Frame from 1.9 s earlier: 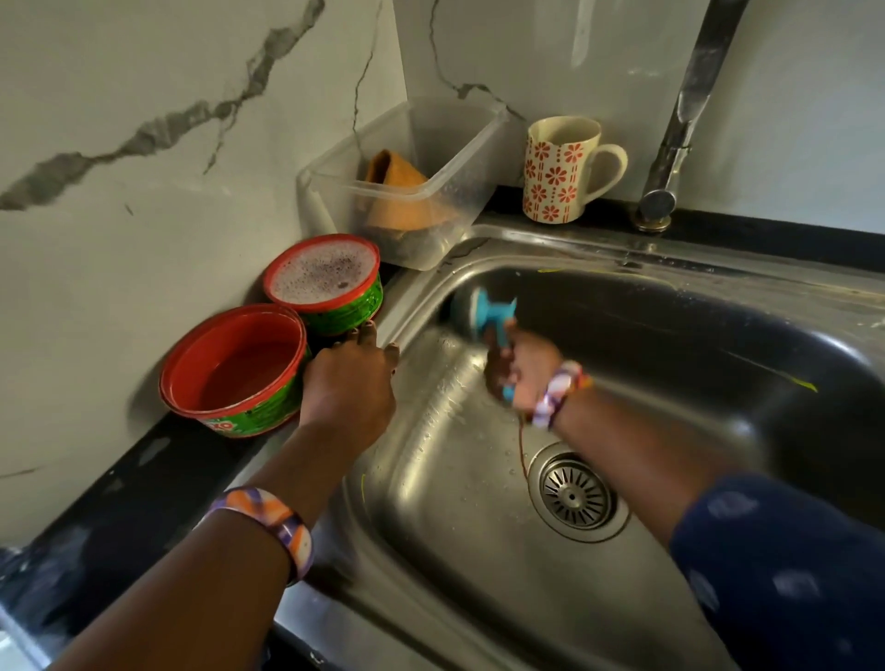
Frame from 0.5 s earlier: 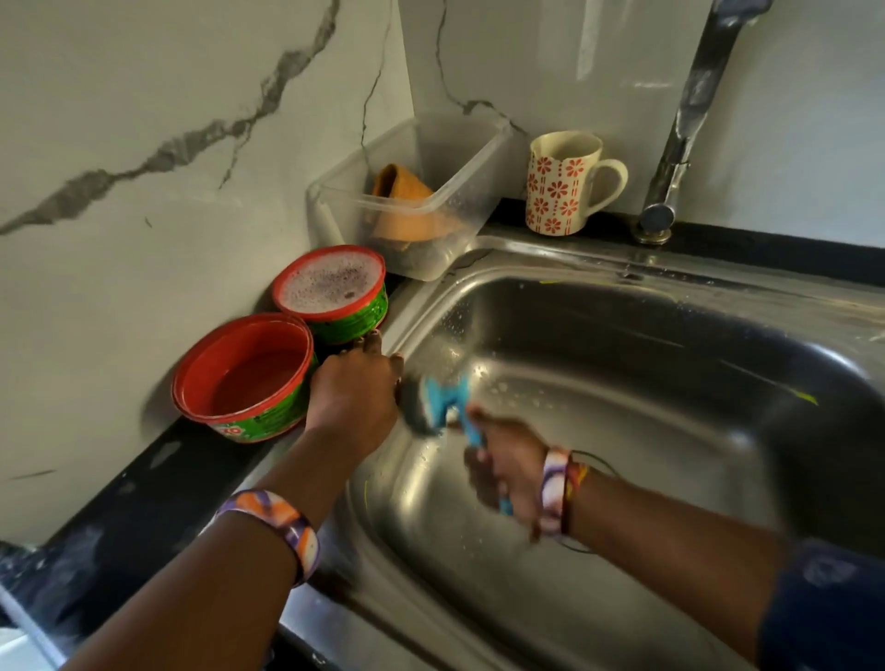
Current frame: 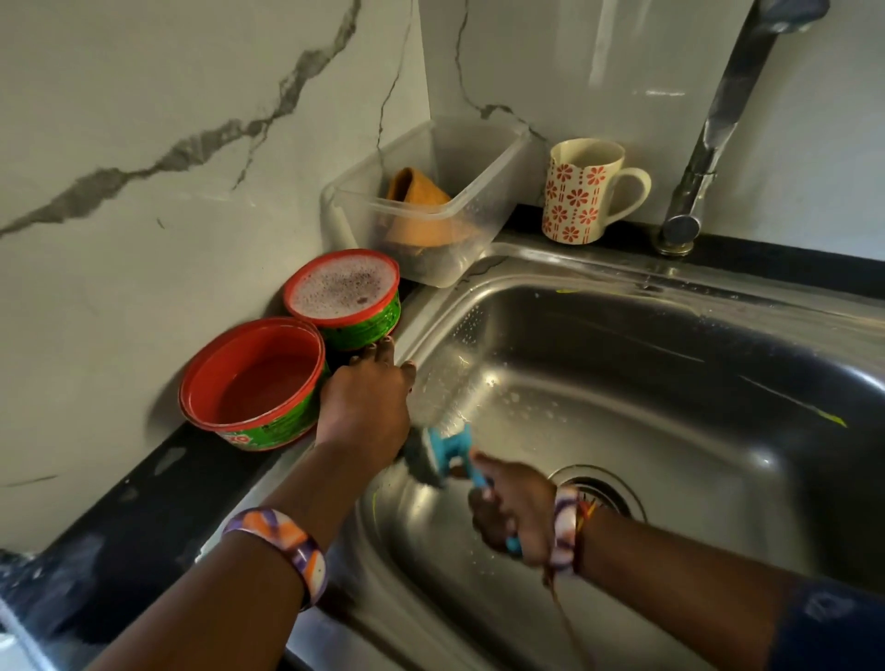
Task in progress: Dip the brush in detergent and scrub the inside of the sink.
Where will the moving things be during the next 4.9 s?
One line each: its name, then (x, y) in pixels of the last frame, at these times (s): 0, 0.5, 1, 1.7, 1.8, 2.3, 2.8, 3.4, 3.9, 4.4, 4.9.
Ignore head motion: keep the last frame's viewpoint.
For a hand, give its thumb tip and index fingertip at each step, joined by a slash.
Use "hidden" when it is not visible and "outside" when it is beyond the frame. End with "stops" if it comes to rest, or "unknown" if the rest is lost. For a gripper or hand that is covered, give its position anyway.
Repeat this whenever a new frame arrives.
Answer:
blue dish scrubbing brush: (455, 448) (484, 386) (491, 378) (493, 350) (464, 423) (469, 392) (478, 415) (491, 397) (506, 364) (524, 332) (496, 384)
right hand: (487, 421)/(479, 449) (493, 387)/(494, 414) (505, 370)/(506, 395) (503, 362)/(473, 388) (477, 429)/(451, 455) (489, 394)/(471, 418) (488, 402)/(488, 426) (503, 375)/(493, 386) (486, 366)/(475, 387) (516, 361)/(505, 376) (500, 378)/(498, 387)

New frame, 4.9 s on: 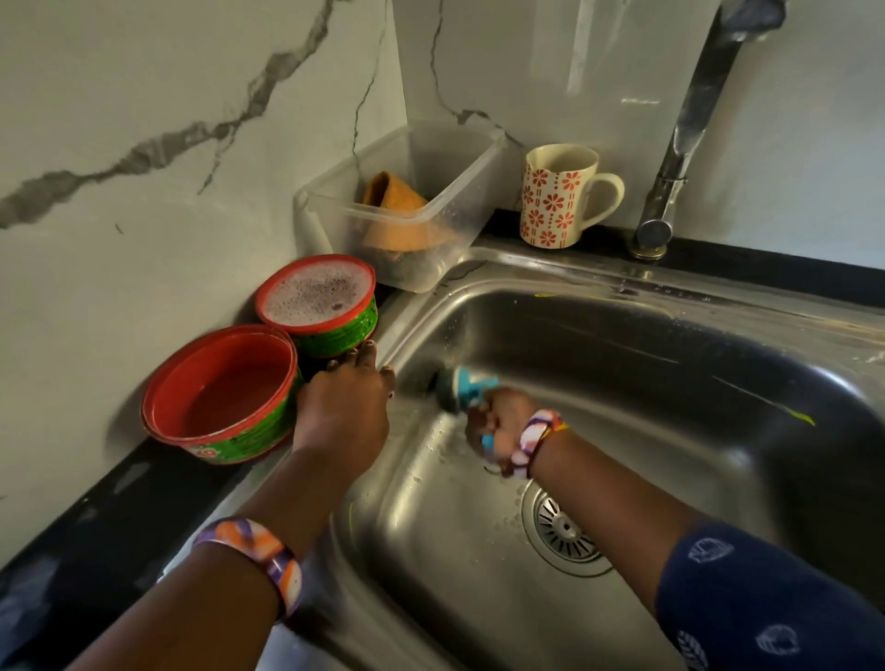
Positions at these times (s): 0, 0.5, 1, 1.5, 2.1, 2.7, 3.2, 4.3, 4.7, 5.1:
blue dish scrubbing brush: (476, 390) (491, 359) (472, 411) (306, 242) (270, 163) (414, 499) (432, 525) (452, 552) (450, 431) (477, 365)
left hand: (378, 381)/(393, 354) (381, 379)/(393, 352) (370, 396)/(391, 366) (315, 357)/(285, 315) (296, 356)/(276, 351) (210, 495)/(131, 429) (224, 533)/(199, 513) (325, 517)/(197, 494) (330, 513)/(187, 489) (330, 510)/(185, 483)
right hand: (480, 384)/(478, 393) (479, 380)/(487, 389) (473, 411)/(481, 427) (332, 266)/(325, 260) (305, 171)/(305, 174) (442, 498)/(432, 512) (448, 521)/(457, 539) (478, 545)/(494, 569) (452, 444)/(471, 445) (473, 390)/(482, 399)

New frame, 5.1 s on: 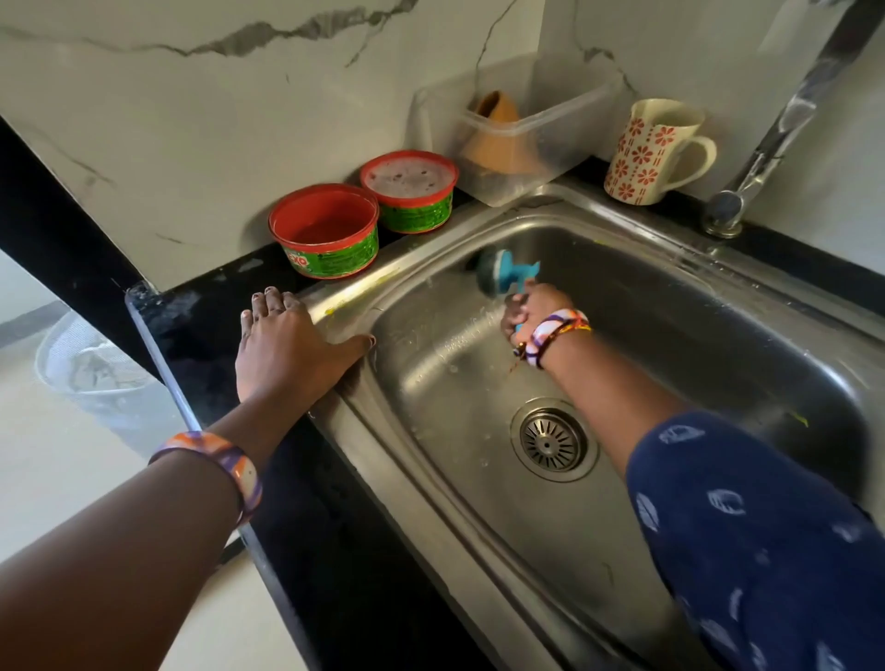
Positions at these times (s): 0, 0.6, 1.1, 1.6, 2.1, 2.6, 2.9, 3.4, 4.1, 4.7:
blue dish scrubbing brush: (514, 274) (445, 320) (520, 266) (499, 274) (491, 322) (510, 490) (445, 320) (415, 159) (419, 132) (458, 403)
left hand: (367, 330)/(282, 277) (368, 329)/(282, 278) (369, 329)/(284, 277) (368, 327)/(283, 276) (367, 324)/(281, 274) (368, 328)/(284, 281) (361, 326)/(291, 275) (429, 235)/(398, 176) (379, 216)/(343, 151) (324, 351)/(249, 329)
right hand: (505, 296)/(507, 300) (477, 314)/(473, 316) (515, 282)/(512, 284) (489, 308)/(483, 312) (490, 345)/(500, 341) (507, 461)/(521, 477) (462, 313)/(452, 317) (433, 155)/(433, 160) (438, 140)/(418, 138) (487, 410)/(480, 426)

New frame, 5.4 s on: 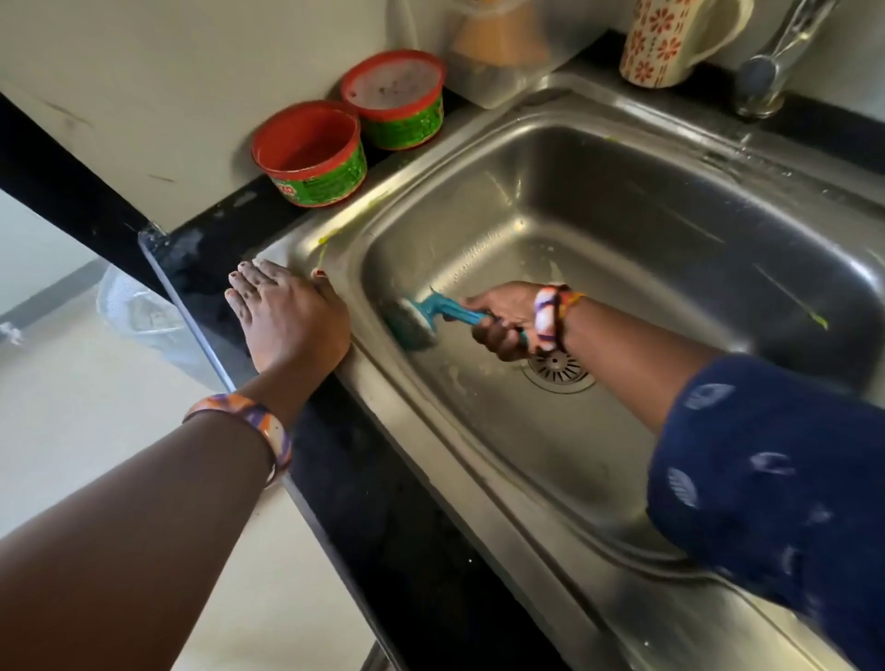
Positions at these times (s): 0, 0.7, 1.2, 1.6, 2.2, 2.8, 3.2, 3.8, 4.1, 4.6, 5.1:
blue dish scrubbing brush: (440, 307) (519, 386) (437, 308) (434, 264) (439, 307) (423, 271) (519, 392) (482, 353) (505, 380) (451, 322) (442, 314)
left hand: (307, 273)/(245, 258) (308, 271)/(248, 258) (309, 270)/(249, 256) (310, 270)/(250, 256) (309, 269)/(251, 255) (307, 269)/(251, 255) (308, 266)/(252, 254) (309, 264)/(253, 251) (309, 262)/(253, 249) (309, 263)/(255, 250) (291, 290)/(250, 246)
right hand: (472, 322)/(477, 341) (536, 366)/(540, 389) (453, 295)/(447, 309) (444, 281)/(446, 296) (460, 307)/(461, 327) (450, 295)/(430, 302) (517, 366)/(516, 386) (488, 337)/(476, 355) (519, 375)/(518, 402) (475, 336)/(478, 360) (456, 313)/(455, 336)

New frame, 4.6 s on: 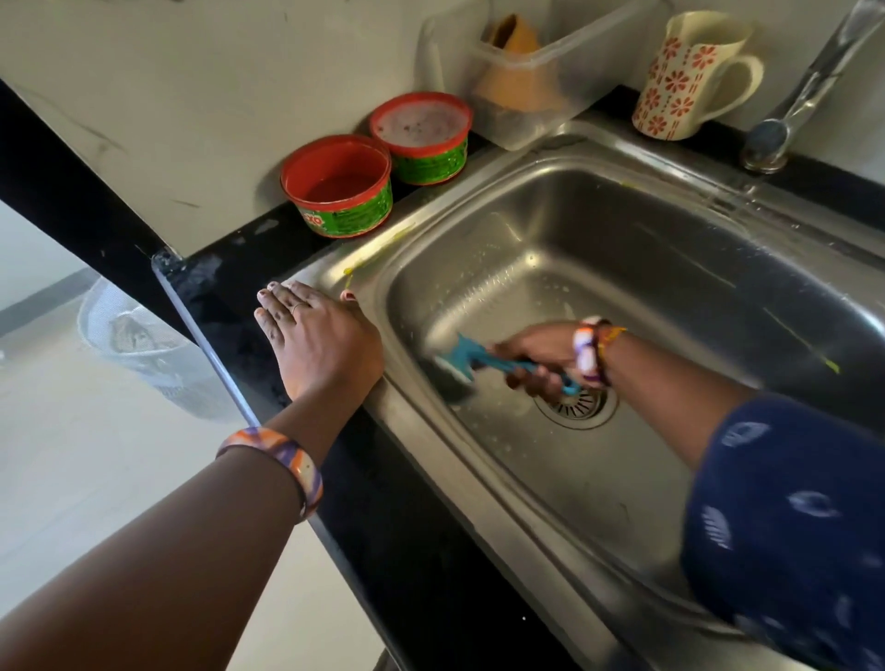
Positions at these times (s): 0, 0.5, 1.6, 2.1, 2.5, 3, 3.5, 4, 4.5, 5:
blue dish scrubbing brush: (474, 356) (464, 348) (465, 346) (498, 368) (615, 461) (590, 464) (502, 392) (460, 333) (487, 373) (592, 477)
left hand: (336, 294)/(279, 279) (316, 321)/(275, 275) (316, 318)/(273, 273) (315, 318)/(273, 274) (309, 316)/(270, 271) (310, 315)/(275, 276) (313, 313)/(274, 270) (315, 317)/(276, 269) (317, 319)/(279, 269) (323, 318)/(280, 270)
right hand: (498, 371)/(502, 395) (479, 347)/(478, 371) (484, 349)/(503, 393) (513, 363)/(515, 389) (619, 463)/(659, 469) (603, 466)/(605, 484) (513, 395)/(524, 418) (483, 343)/(474, 367) (500, 376)/(531, 396) (569, 441)/(594, 451)

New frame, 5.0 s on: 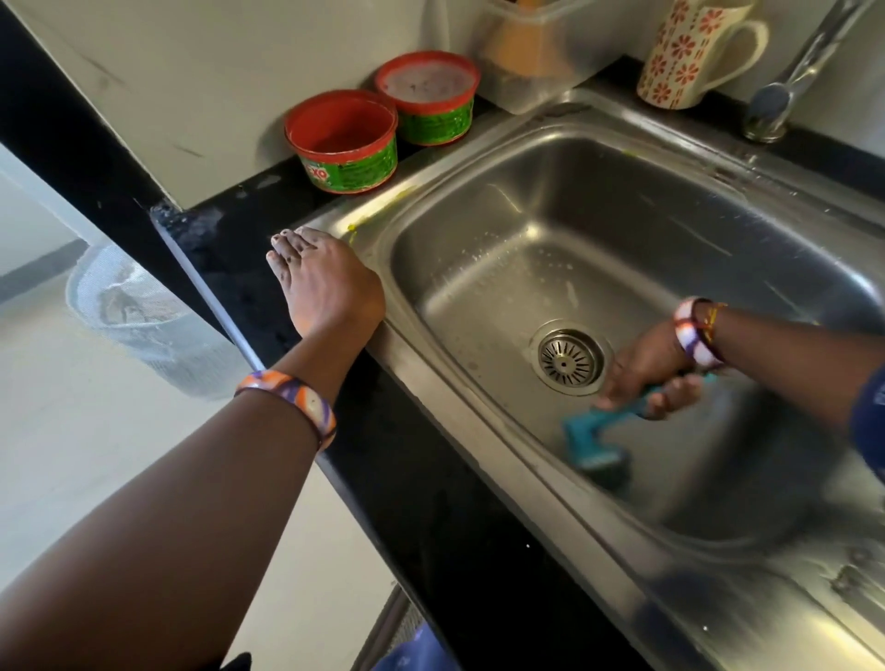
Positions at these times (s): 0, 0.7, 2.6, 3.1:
blue dish scrubbing brush: (592, 426) (475, 304) (647, 458) (672, 453)
left hand: (327, 270)/(285, 221) (327, 273)/(285, 228) (375, 263)/(383, 246) (580, 465)/(550, 461)
right hand: (570, 393)/(595, 400) (489, 306)/(493, 327) (649, 424)/(691, 426) (675, 395)/(719, 406)

